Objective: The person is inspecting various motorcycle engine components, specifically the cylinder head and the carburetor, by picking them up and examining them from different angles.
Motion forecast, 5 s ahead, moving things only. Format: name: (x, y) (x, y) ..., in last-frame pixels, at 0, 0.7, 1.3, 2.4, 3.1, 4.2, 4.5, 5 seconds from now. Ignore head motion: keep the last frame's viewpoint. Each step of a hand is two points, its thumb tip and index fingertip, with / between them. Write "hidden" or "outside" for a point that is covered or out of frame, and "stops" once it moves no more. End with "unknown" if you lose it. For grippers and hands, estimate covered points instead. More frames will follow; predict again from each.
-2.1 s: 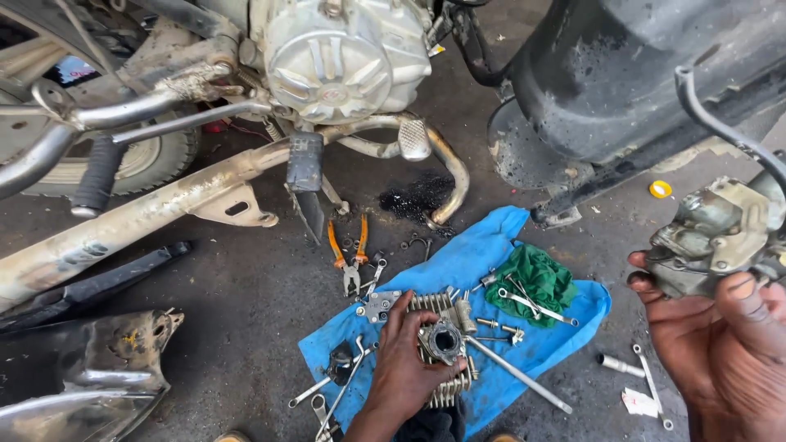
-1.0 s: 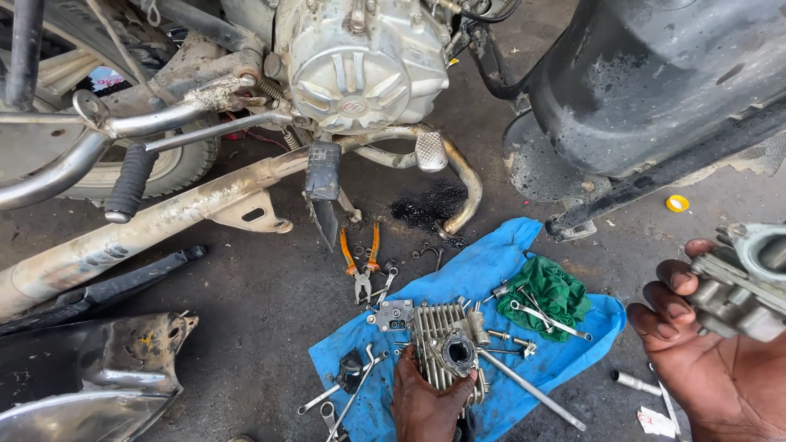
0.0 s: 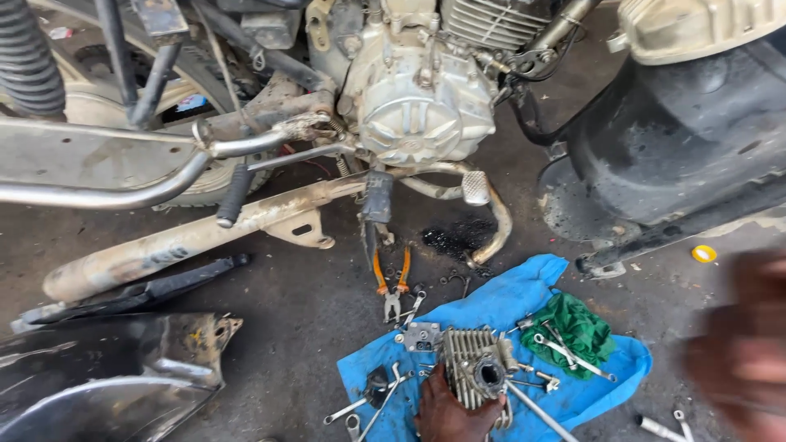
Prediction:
finned metal cylinder head: (474, 368) (469, 374) (460, 367) (466, 378) (605, 328) (580, 313) stops
silver carburetor with hose and cable: hidden (645, 262) (656, 264) (672, 270) (719, 217) (690, 230) (700, 230) (718, 228)
left hand: (501, 395)/(438, 363) (518, 414)/(440, 371) (489, 406)/(421, 372) (489, 398)/(426, 368) (614, 319)/(558, 283) (620, 348)/(532, 288) (632, 343)/(536, 286) (624, 345)/(543, 286)
right hand: (742, 264)/(715, 271) (617, 280)/(649, 255) (647, 296)/(628, 282) (629, 287)/(653, 276) (691, 274)/(733, 208) (743, 190)/(660, 220) (751, 168)/(658, 218) (755, 166)/(664, 244)

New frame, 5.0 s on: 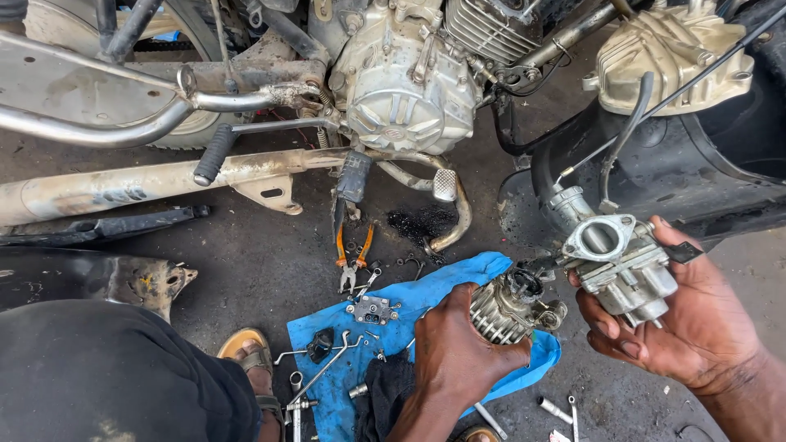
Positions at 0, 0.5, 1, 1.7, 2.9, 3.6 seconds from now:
finned metal cylinder head: (508, 308) (508, 308) (498, 306) (486, 308) (463, 295) (537, 335)
silver carburetor with hose and cable: (617, 262) (598, 270) (561, 244) (522, 209) (557, 253) (677, 281)
left hand: (531, 341)/(480, 285) (526, 338)/(486, 289) (520, 338)/(475, 290) (503, 337)/(450, 288) (481, 325)/(425, 278) (554, 380)/(490, 306)
right hand: (652, 219)/(576, 267) (651, 246)/(570, 258) (598, 267)/(597, 248) (550, 234)/(545, 243) (586, 240)/(565, 241) (689, 238)/(662, 297)

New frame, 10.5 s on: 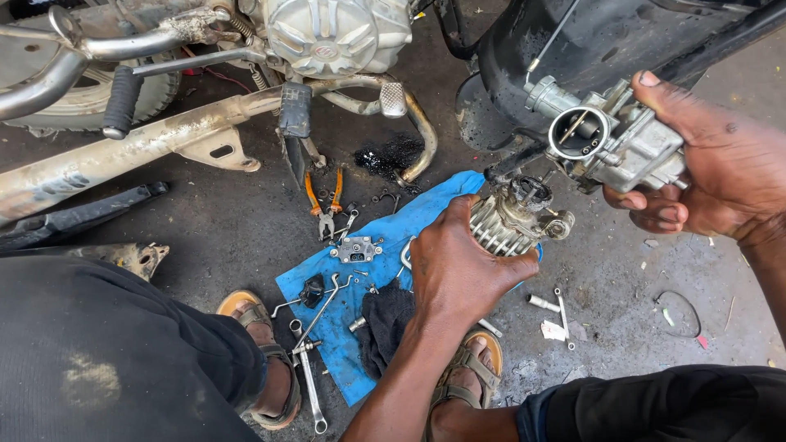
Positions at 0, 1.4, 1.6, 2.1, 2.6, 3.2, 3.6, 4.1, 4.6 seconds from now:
finned metal cylinder head: (513, 219) (513, 222) (512, 221) (512, 221) (515, 221) (517, 221) (517, 221) (517, 214) (482, 212)
silver carburetor with hose and cable: (612, 138) (609, 138) (610, 138) (611, 141) (608, 143) (609, 143) (608, 144) (601, 146) (569, 164)
left hand: (535, 256)/(474, 197) (533, 256)/(474, 203) (533, 256)/(475, 202) (534, 254)/(478, 202) (535, 256)/(478, 201) (536, 255)/(481, 203) (538, 256)/(480, 201) (538, 250)/(476, 196) (500, 239)/(446, 194)
right hand: (632, 77)/(590, 161) (640, 75)/(614, 155) (642, 73)/(612, 154) (639, 74)/(616, 156) (640, 76)/(601, 155) (639, 80)/(599, 155) (639, 80)/(600, 161) (630, 95)/(588, 160) (587, 137)/(537, 190)

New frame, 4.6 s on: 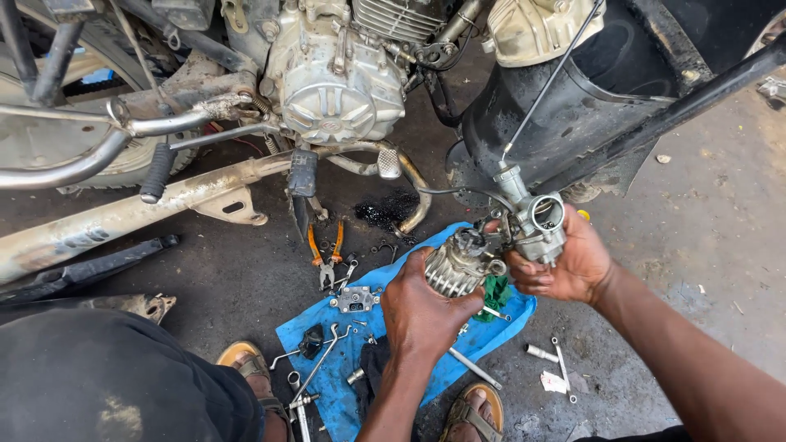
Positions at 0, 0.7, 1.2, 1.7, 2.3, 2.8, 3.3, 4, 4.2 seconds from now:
finned metal cylinder head: (461, 265) (415, 297) (425, 335) (424, 339) (417, 325) (417, 341) (413, 335) (404, 260) (400, 228)
silver carburetor with hose and cable: (533, 223) (481, 185) (481, 185) (481, 185) (481, 185) (481, 185) (481, 185) hidden hidden
left hand: (477, 290)/(429, 249) (425, 317)/(392, 285) (434, 348)/(404, 315) (428, 364)/(402, 326) (441, 350)/(374, 339) (379, 357)/(387, 371) (364, 354)/(398, 375) (333, 299)/(381, 261) (319, 274)/(361, 237)
right hand: (546, 200)/(507, 246) (447, 254)/(436, 282) (445, 328)/(456, 317) (439, 334)/(455, 317) (426, 285)/(440, 290) (396, 301)/(435, 290) (413, 341)/(419, 280) (426, 276)/(401, 168) (467, 201)/(446, 146)

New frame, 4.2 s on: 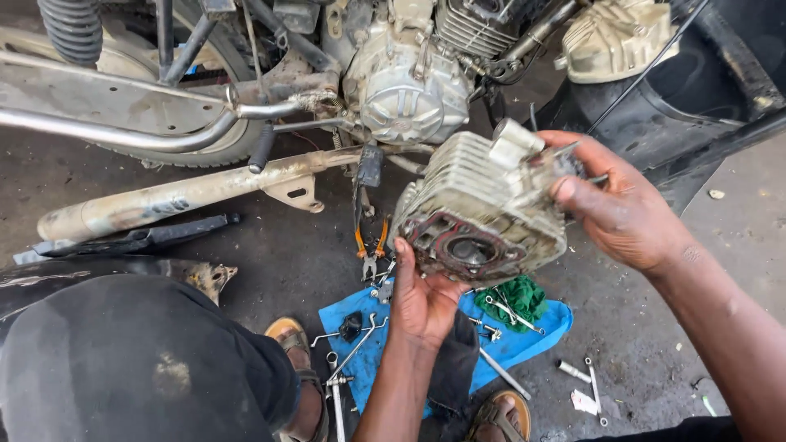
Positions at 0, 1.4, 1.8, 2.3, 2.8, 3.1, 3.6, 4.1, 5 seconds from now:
finned metal cylinder head: (481, 209) (517, 165) (530, 163) (536, 174) (521, 175) (531, 180) (537, 183) (540, 188) (535, 180)
left hand: (400, 243)/(433, 219) (430, 222)/(402, 181) (434, 233)/(403, 183) (424, 253)/(392, 192) (423, 240)/(398, 213) (434, 235)/(436, 205) (466, 235)/(450, 201) (470, 234)/(463, 209) (459, 229)/(454, 207)
right hand: (558, 184)/(536, 138) (680, 150)/(602, 104) (706, 161)/(630, 115) (743, 173)/(644, 86) (674, 139)/(625, 102) (652, 128)/(616, 108) (646, 113)/(611, 109) (644, 107)/(635, 116) (648, 110)/(620, 117)

